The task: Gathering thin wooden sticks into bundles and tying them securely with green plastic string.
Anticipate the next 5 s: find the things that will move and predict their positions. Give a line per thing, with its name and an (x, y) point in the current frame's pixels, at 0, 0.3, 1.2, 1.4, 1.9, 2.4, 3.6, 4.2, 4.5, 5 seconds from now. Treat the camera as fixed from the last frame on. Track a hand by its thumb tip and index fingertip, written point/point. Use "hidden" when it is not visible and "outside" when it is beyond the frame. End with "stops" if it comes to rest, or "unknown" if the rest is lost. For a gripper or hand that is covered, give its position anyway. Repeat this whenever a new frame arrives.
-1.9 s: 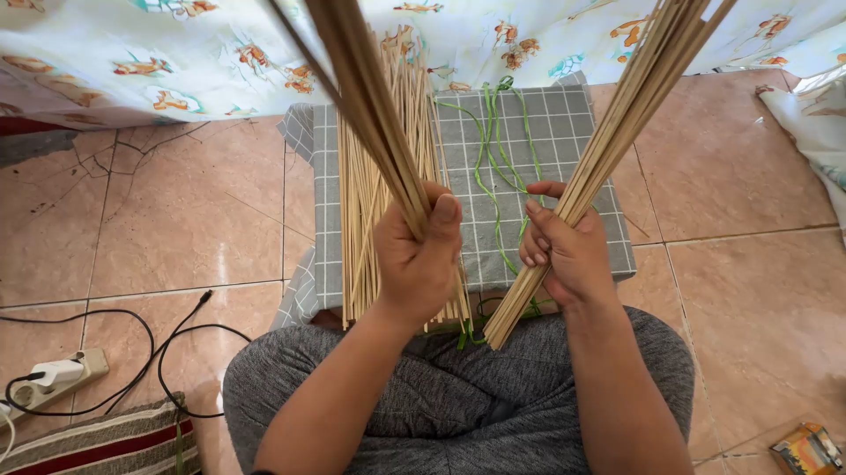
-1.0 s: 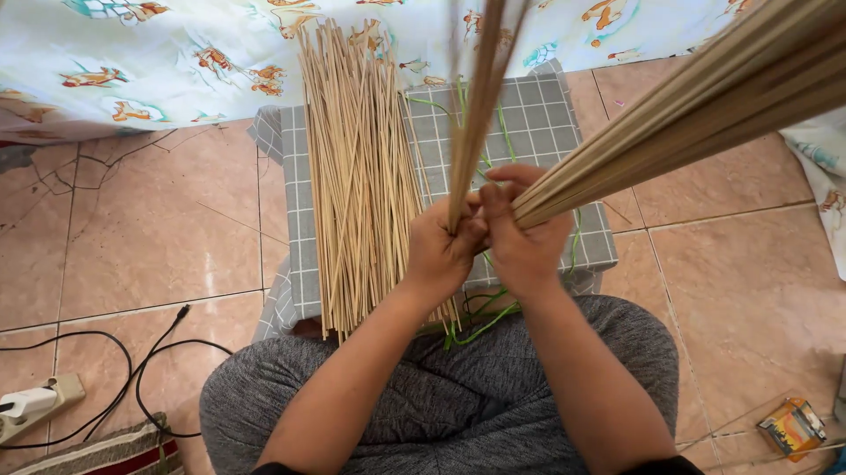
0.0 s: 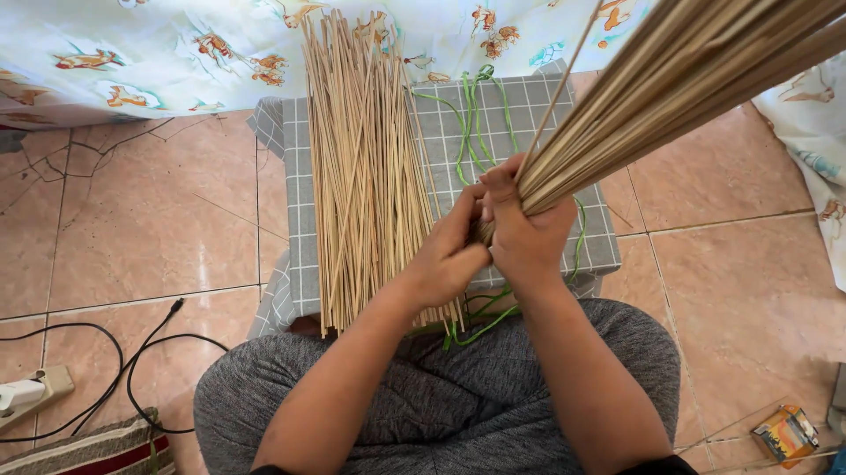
bundle of thin wooden sticks: (641, 112) (645, 120) (574, 105) (623, 128) (624, 138) (630, 136) (624, 143) (627, 144) (611, 122) (616, 128)
left hand: (483, 257)/(504, 204) (504, 253)/(489, 231) (485, 237)/(490, 187) (496, 237)/(475, 242) (498, 226)/(474, 234) (521, 246)/(492, 223) (506, 230)/(485, 231) (511, 231)/(498, 226) (503, 237)/(491, 236) (498, 235)/(500, 200)
right hand: (495, 166)/(492, 177) (487, 185)/(505, 167) (434, 211)/(466, 148) (450, 197)/(477, 159) (451, 193)/(473, 154) (477, 178)/(485, 166) (467, 202)/(491, 141) (463, 191)/(482, 159) (452, 191)/(474, 157) (457, 191)/(473, 168)

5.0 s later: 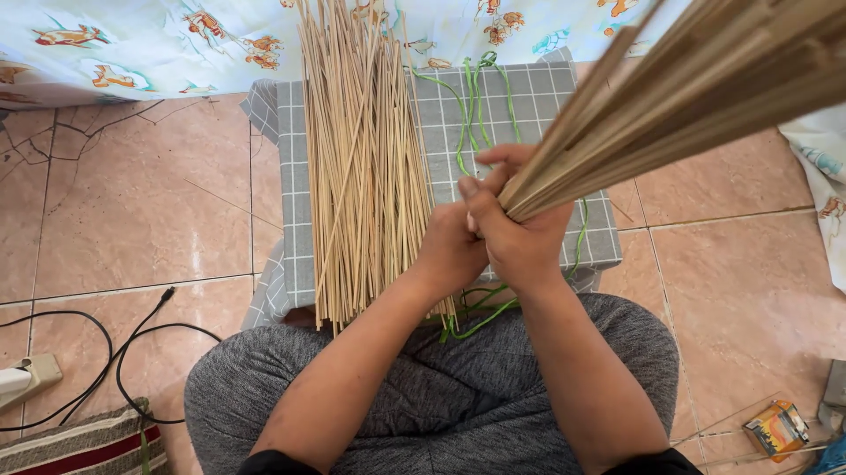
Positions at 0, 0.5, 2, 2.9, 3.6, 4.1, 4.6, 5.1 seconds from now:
bundle of thin wooden sticks: (634, 119) (620, 117) (392, 108) (430, 127) (441, 118) (479, 117) (260, 98) (217, 102)
green plastic string: (461, 152) (461, 152) (461, 152) (461, 152) (467, 266) (535, 192) (473, 162) (575, 209)
left hand: (504, 227)/(507, 191) (508, 230)/(509, 196) (441, 209)/(449, 211) (473, 217)/(483, 222) (467, 218)/(467, 239) (454, 243)/(446, 259) (330, 153)/(328, 169) (313, 145)/(347, 196)
right hand: (467, 181)/(484, 157) (457, 187)/(477, 158) (505, 197)/(510, 182) (502, 218)/(495, 188) (509, 202)/(507, 167) (647, 140)/(651, 127) (753, 166)/(774, 154) (603, 177)/(604, 168)

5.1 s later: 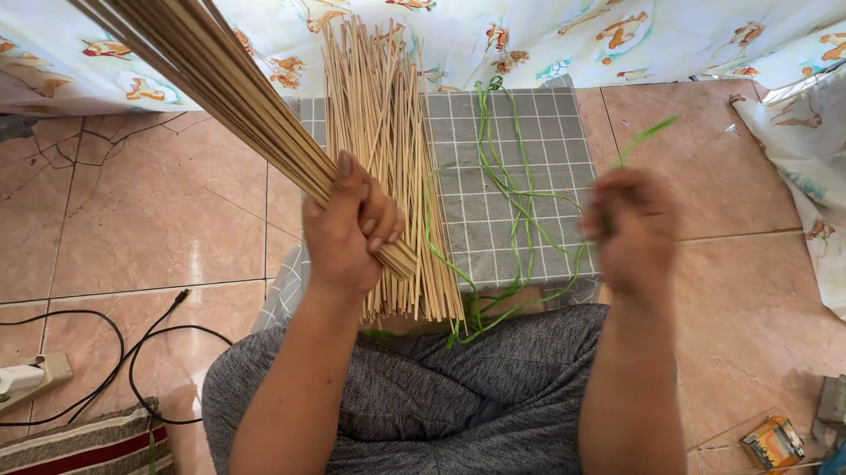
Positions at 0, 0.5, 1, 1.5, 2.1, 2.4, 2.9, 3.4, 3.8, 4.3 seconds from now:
bundle of thin wooden sticks: (251, 112) (374, 130) (323, 137) (236, 260) (249, 301) (306, 315) (298, 316) (195, 289) (178, 317) (175, 277)
green plastic string: (582, 218) (471, 314) (501, 226) (503, 206) (584, 192) (505, 275) (453, 200) (468, 249) (471, 275) (484, 348)
left hand: (336, 154)/(366, 202) (463, 201)/(482, 200) (461, 223)/(433, 183) (447, 322)/(419, 271) (429, 275)/(395, 277) (471, 284)/(447, 253) (487, 264)/(442, 264) (454, 299)/(422, 287) (467, 318)/(419, 314) (417, 321)/(397, 306)
right hand: (606, 190)/(607, 181) (444, 283)/(433, 258) (451, 262)/(466, 254) (444, 283)/(457, 272) (525, 209)/(513, 196) (503, 215)/(488, 192) (466, 233)/(443, 249) (520, 292)/(518, 290) (471, 294)/(464, 305) (544, 341)/(521, 316)

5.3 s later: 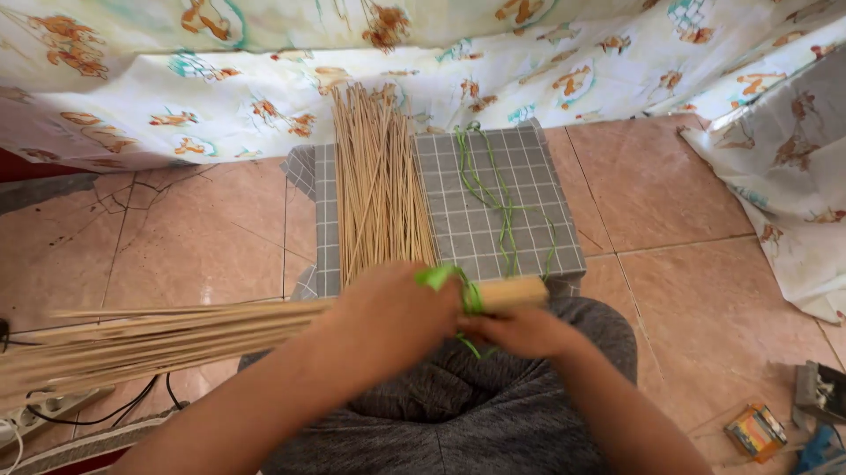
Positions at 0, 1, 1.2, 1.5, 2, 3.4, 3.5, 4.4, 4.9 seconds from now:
bundle of thin wooden sticks: (258, 330) (245, 329) (293, 340) (248, 333) (261, 350) (273, 347) (288, 355) (414, 360) (423, 316)
green plastic string: (465, 293) (458, 313) (484, 346) (458, 311) (480, 341) (487, 347) (480, 346) (457, 269) (455, 210)
left hand: (450, 321)/(440, 289) (415, 309)/(403, 304) (463, 344)/(451, 340) (419, 303)/(408, 306) (430, 358)/(430, 345) (456, 349)/(441, 348) (460, 350)/(449, 339) (455, 261)/(459, 239) (461, 224)/(462, 222)
right hand: (467, 323)/(470, 338) (512, 346)/(507, 346) (481, 318)/(477, 322) (495, 390)/(498, 377) (478, 311)/(471, 315) (502, 275)/(490, 277) (478, 305)/(468, 313) (477, 249)/(477, 272) (472, 224)/(469, 226)

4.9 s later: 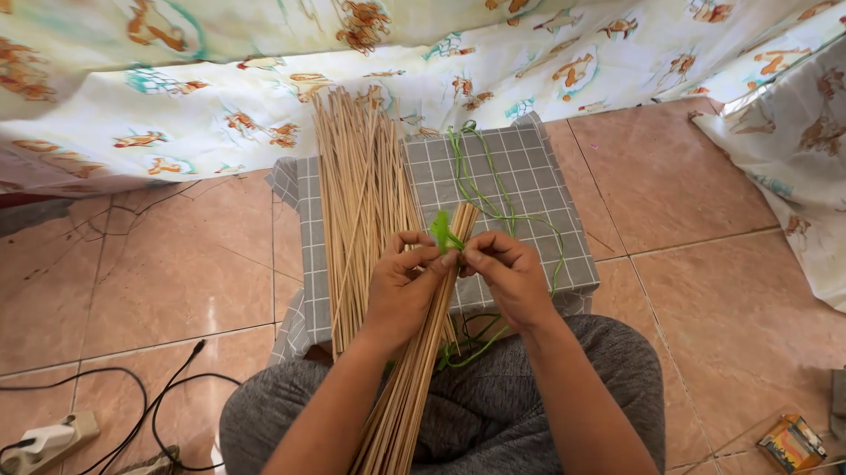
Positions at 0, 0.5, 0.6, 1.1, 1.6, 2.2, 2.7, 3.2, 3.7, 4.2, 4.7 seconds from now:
bundle of thin wooden sticks: (416, 363) (417, 357) (417, 358) (416, 359) (420, 354) (411, 358) (406, 356) (414, 370) (545, 198) (564, 170) (528, 185)
green plastic string: (447, 237) (453, 244) (456, 251) (454, 252) (446, 259) (434, 256) (433, 256) (445, 267) (521, 282) (585, 294) (561, 295)
left hand: (455, 257)/(455, 253) (444, 255)/(446, 256) (449, 259)/(449, 261) (456, 260)/(454, 246) (454, 267)/(452, 278) (444, 258)/(449, 258) (403, 234)/(417, 245) (426, 249)/(433, 251) (341, 236)/(364, 219) (366, 238)/(380, 230) (376, 238)/(388, 234)
right hand: (468, 251)/(464, 253) (458, 250)/(456, 245) (457, 252)/(453, 248) (451, 258)/(449, 254) (469, 244)/(463, 209) (454, 265)/(453, 259) (469, 277)/(470, 281) (422, 302)/(417, 302) (626, 294)/(640, 267) (576, 245)/(598, 215) (545, 241)/(556, 222)

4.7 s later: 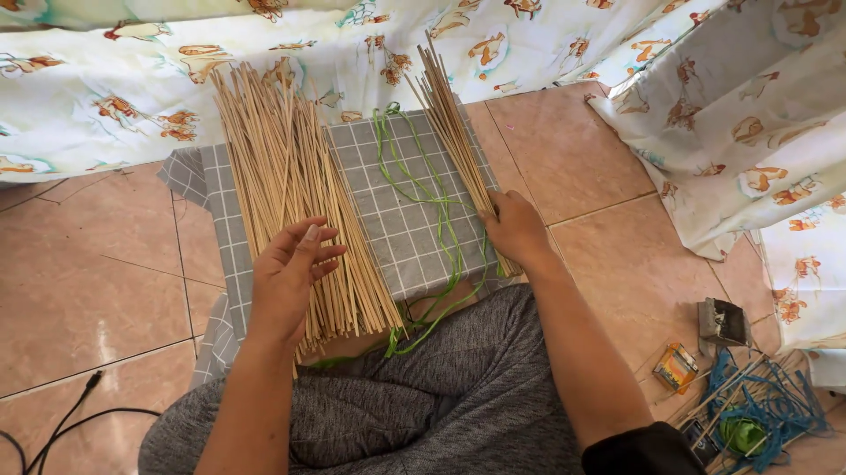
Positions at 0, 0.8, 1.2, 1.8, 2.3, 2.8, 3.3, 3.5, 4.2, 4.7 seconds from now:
bundle of thin wooden sticks: (463, 158) (479, 165) stops
green plastic string: (504, 264) (515, 241) stops
left hand: (311, 229)/(323, 222) (287, 248)/(255, 251) (276, 244)/(259, 246) (281, 237)/(271, 240) (281, 224)/(249, 222) (282, 232)/(254, 234) (293, 232)/(262, 239) (278, 237)/(256, 241) (297, 240)/(280, 250) (301, 244)/(268, 245)
right hand: (484, 212)/(492, 193) (433, 235)/(436, 222) (433, 233)/(435, 219) (430, 239)/(431, 225) (429, 242)/(430, 227) (431, 248)/(430, 232) (432, 251)/(429, 234) stops

